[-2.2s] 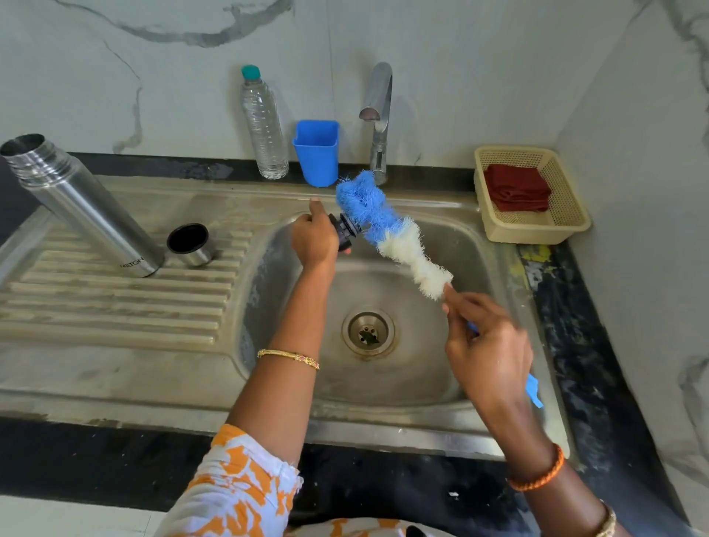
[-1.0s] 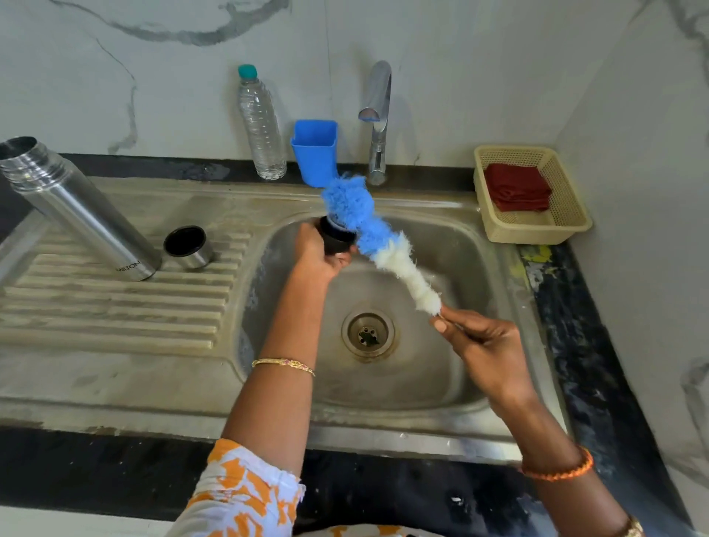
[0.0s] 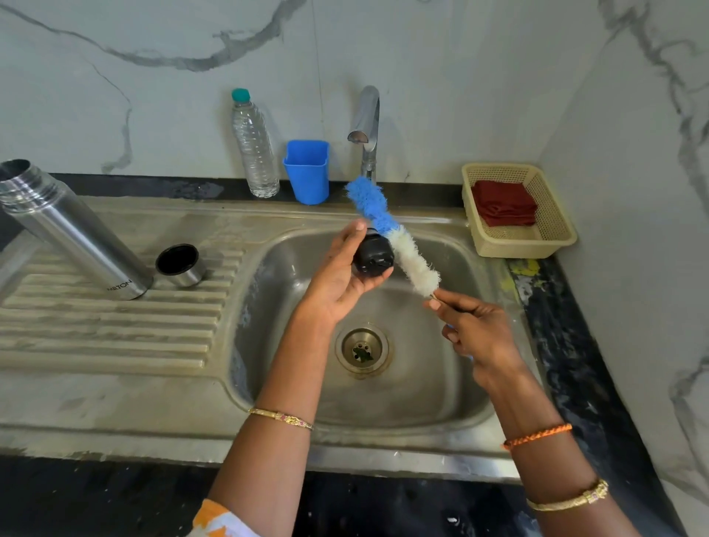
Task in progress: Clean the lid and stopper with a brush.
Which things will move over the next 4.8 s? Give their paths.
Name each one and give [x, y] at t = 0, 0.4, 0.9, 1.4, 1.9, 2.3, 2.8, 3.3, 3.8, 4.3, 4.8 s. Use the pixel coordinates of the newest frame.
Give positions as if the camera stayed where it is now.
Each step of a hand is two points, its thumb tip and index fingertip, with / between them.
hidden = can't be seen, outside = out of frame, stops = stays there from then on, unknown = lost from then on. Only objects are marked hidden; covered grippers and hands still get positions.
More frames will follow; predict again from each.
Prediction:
blue and white bottle brush: [427, 285] [408, 306] [421, 261] [406, 251] [401, 270] [394, 262] [389, 278] [389, 286] [394, 274] [401, 294] [382, 296]
black thermos stopper: [373, 255] [353, 251] [380, 243] [378, 247] [350, 237] [362, 251] [350, 264] [353, 268] [376, 290] [356, 268] [298, 274]
left hand: [365, 226]/[370, 229] [355, 228]/[353, 232] [379, 232]/[364, 221] [364, 236]/[377, 245] [334, 233]/[361, 238] [345, 236]/[368, 247] [332, 250]/[350, 264] [338, 258]/[353, 272] [372, 269]/[374, 284] [344, 265]/[371, 271] [302, 274]/[286, 265]
right hand: [432, 301]/[434, 290] [414, 328]/[417, 309] [426, 281]/[429, 265] [426, 278]/[415, 250] [405, 290]/[403, 275] [400, 279]/[397, 270] [399, 296]/[394, 286] [399, 306]/[399, 288] [405, 288]/[402, 273] [402, 316]/[401, 303] [390, 313]/[381, 311]

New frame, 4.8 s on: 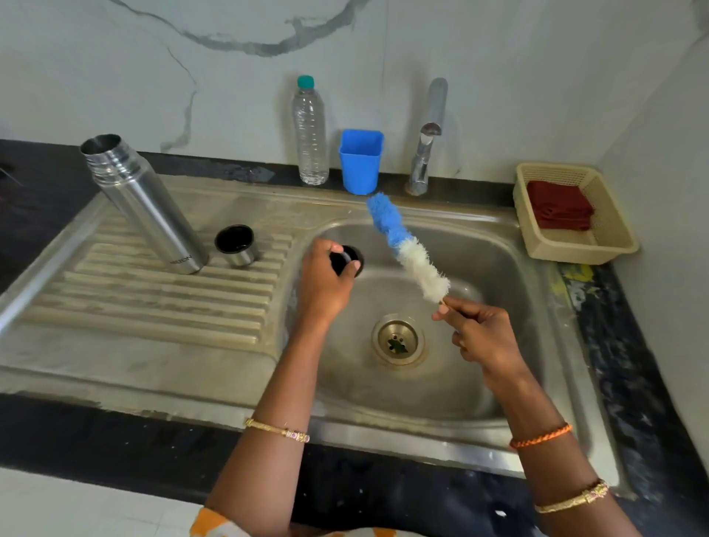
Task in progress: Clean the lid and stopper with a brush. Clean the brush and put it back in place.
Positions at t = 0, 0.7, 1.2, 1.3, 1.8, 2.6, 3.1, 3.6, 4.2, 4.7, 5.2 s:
blue and white bottle brush: [435, 289] [322, 285] [330, 299] [336, 298] [439, 302] [448, 260] [404, 248] [419, 241] [405, 228] [439, 227] [470, 235]
black thermos stopper: [347, 261] [215, 278] [212, 283] [211, 283] [205, 288] stops
left hand: [354, 262]/[339, 252] [221, 275]/[208, 264] [222, 285]/[192, 262] [224, 281]/[190, 259] [379, 212]/[375, 224] [421, 171]/[415, 186] [401, 264]/[400, 250] [418, 257]/[427, 256] [362, 251]/[369, 246] [362, 278]/[365, 266] [382, 272]/[380, 262]
right hand: [442, 307]/[434, 304] [327, 304]/[319, 300] [335, 322]/[328, 319] [341, 321]/[333, 319] [447, 319]/[439, 325] [465, 260]/[463, 267] [421, 239]/[419, 242] [435, 209]/[454, 207] [409, 206]/[410, 205] [451, 206]/[455, 208] [492, 214]/[493, 227]

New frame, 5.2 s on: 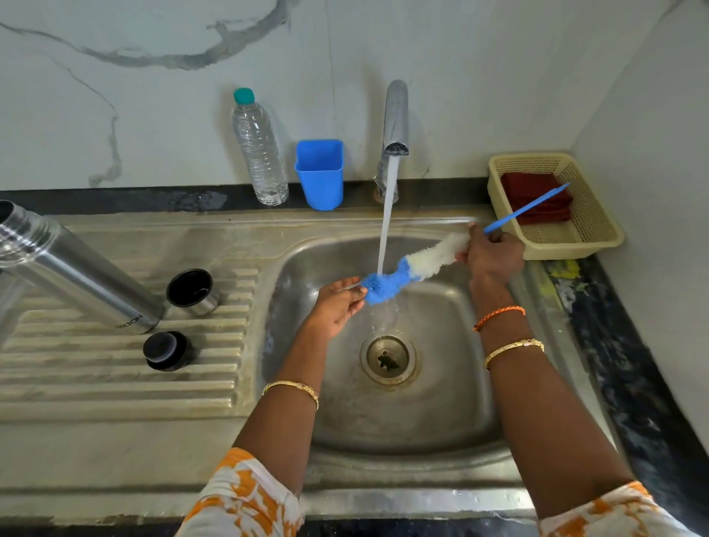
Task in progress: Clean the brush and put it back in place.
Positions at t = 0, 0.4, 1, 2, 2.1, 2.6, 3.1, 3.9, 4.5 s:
blue and white bottle brush: [454, 246] [469, 247] [397, 265] [438, 244] [442, 250] [433, 219] [359, 22] [336, 101] [339, 99]
left hand: [365, 295]/[361, 283] [378, 274]/[382, 279] [381, 184]/[379, 181] [354, 276]/[356, 265] [352, 286]/[354, 275] [327, 250]/[317, 225] [299, 183]/[285, 151] [313, 177]/[302, 163] [308, 176]/[299, 159]
right hand: [475, 221]/[477, 235] [493, 222]/[501, 227] [393, 246]/[405, 248] [450, 226]/[454, 221] [459, 231]/[461, 224] [445, 185]/[455, 184] outside [339, 73]/[351, 79] [350, 68]/[355, 92]

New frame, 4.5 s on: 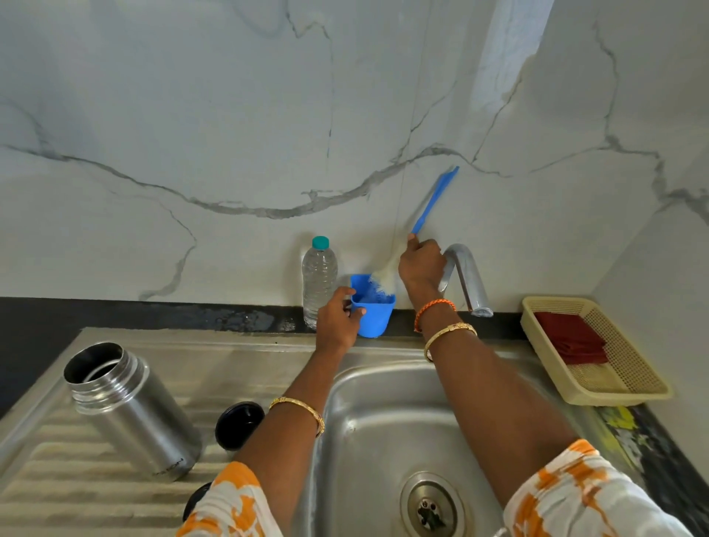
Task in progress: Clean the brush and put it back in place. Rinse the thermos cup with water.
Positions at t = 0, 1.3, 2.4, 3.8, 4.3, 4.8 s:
stainless steel thermos flask: [135, 414] [135, 414] [135, 414] [144, 404] [169, 369] [391, 452]
left hand: [363, 309]/[355, 293] [369, 501]/[361, 484] [565, 397]/[566, 381] [131, 467]/[81, 419] [131, 402]/[73, 332] [372, 411]/[363, 408]
right hand: [416, 231]/[414, 246] [414, 527]/[425, 487] [653, 393]/[647, 390] [172, 479]/[198, 434] [111, 430]/[161, 376] [378, 509]/[389, 420]

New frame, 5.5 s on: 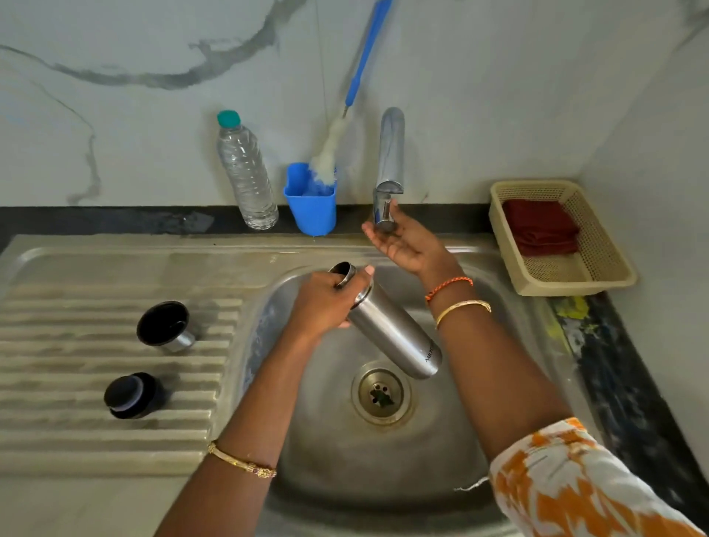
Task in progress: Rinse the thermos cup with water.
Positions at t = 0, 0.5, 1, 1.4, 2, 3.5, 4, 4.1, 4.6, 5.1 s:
stainless steel thermos flask: [390, 323] [397, 315] [403, 303] [380, 300] [365, 336] [357, 340] [364, 334] [364, 339] [352, 322] [358, 315]
left hand: [369, 266]/[366, 290] [377, 265]/[376, 287] [417, 274]/[396, 295] [407, 289]/[398, 268] [366, 295]/[359, 286] [369, 376]/[349, 338] [388, 368]/[367, 338] [384, 372]/[368, 345] [352, 317]/[375, 337] [338, 301]/[373, 312]
right hand: [388, 200]/[372, 216] [389, 223]/[386, 237] [397, 325]/[409, 278] [364, 313]/[386, 263] [383, 296]/[383, 304] [345, 295]/[376, 300] [360, 275]/[385, 275] [365, 258]/[366, 275] [350, 274]/[364, 277] [341, 291]/[347, 257]

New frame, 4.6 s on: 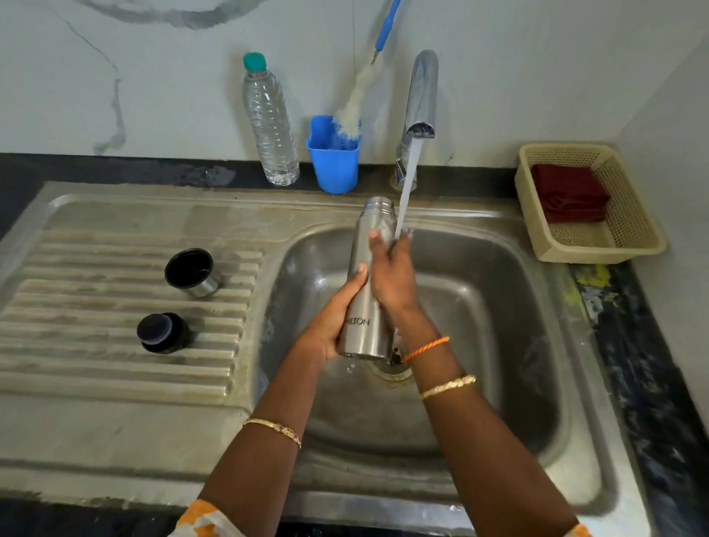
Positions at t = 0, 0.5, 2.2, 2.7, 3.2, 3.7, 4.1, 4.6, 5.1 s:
stainless steel thermos flask: [369, 279] [375, 271] [376, 282] [390, 294] [397, 286] [376, 286] [369, 270] [381, 263] [387, 263]
left hand: [371, 270]/[392, 292] [358, 255]/[392, 267] unknown
right hand: [371, 229]/[383, 235] [361, 243]/[368, 211] [364, 206]/[392, 181] [361, 208]/[375, 216] [356, 225]/[362, 212] [347, 225]/[348, 218] [429, 270]/[415, 290] [372, 243]/[368, 232] [378, 290]/[379, 226]

